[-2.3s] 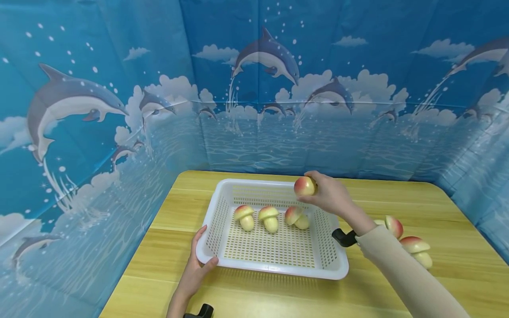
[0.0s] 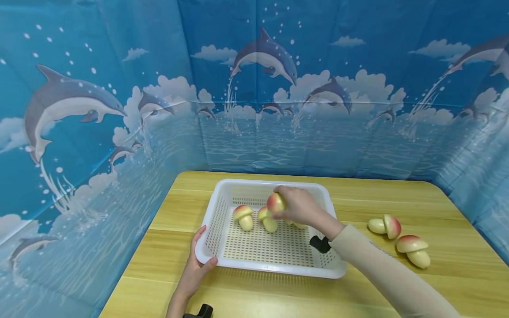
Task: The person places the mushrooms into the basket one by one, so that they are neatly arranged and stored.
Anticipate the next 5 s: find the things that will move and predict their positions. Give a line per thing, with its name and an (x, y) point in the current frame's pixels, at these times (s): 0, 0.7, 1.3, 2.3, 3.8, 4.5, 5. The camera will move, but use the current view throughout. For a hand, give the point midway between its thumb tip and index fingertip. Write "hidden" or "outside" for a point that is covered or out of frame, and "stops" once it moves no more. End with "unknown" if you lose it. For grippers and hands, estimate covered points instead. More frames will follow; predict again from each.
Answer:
yellow toy mushroom with red cap: (277, 204) (270, 213) (262, 220) (258, 228) (255, 233) stops
right hand: (281, 204) (274, 216) (267, 223) (263, 230) (260, 236) stops

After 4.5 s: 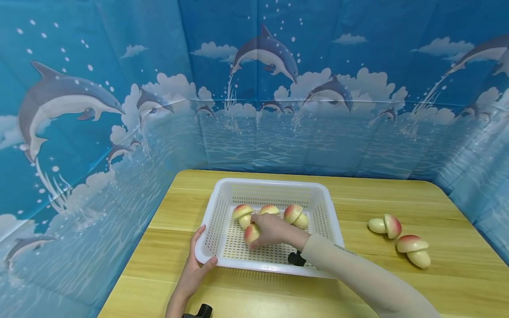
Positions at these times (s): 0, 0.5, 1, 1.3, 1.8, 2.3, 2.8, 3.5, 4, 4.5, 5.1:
right hand: (259, 239) (258, 239) (257, 239) (257, 239) (258, 239) (258, 236) (260, 230) (278, 209) (292, 200) (305, 195) (323, 190)

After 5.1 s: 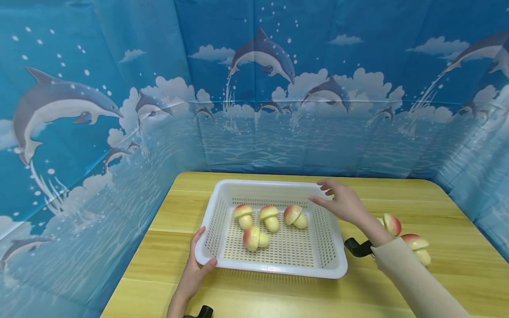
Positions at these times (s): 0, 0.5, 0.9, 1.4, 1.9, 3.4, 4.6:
yellow toy mushroom with red cap: (390, 224) (390, 224) (390, 224) (390, 224) (390, 224) (382, 226) (378, 223)
right hand: (321, 190) (337, 191) (349, 194) (366, 197) (381, 205) (388, 220) (384, 218)

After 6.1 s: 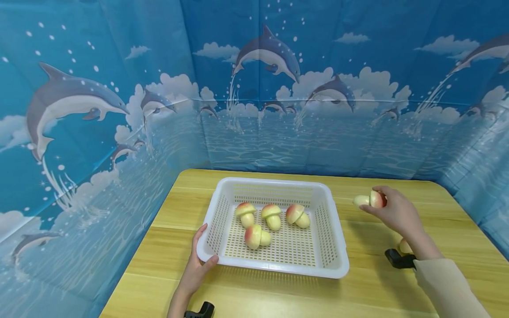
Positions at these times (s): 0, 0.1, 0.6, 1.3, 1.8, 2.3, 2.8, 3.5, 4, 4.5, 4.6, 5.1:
yellow toy mushroom with red cap: (372, 201) (371, 199) (363, 193) (344, 186) (329, 187) (312, 194) (297, 208) (285, 225) (281, 232) (278, 237) stops
right hand: (374, 197) (374, 195) (366, 191) (347, 183) (332, 185) (315, 194) (300, 207) (289, 225) (285, 233) (283, 237) stops

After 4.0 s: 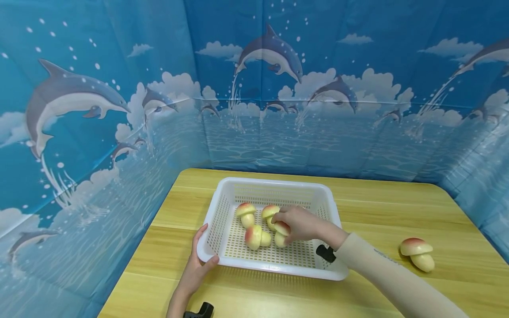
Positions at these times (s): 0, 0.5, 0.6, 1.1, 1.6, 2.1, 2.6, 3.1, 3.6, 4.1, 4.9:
right hand: (286, 234) (284, 238) (284, 238) (282, 239) (281, 237) (280, 236) (279, 236) (279, 235) (279, 234) (282, 225) (294, 214)

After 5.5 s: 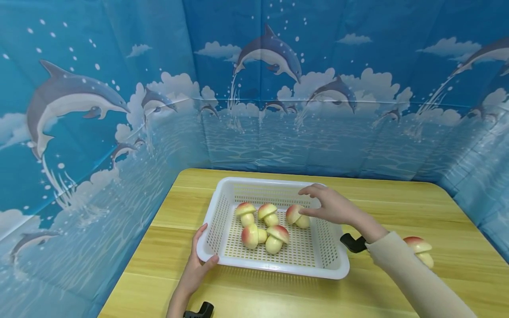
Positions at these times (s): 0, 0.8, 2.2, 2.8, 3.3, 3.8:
right hand: (306, 203) (340, 197) (405, 220) (419, 230) (419, 241) (417, 244)

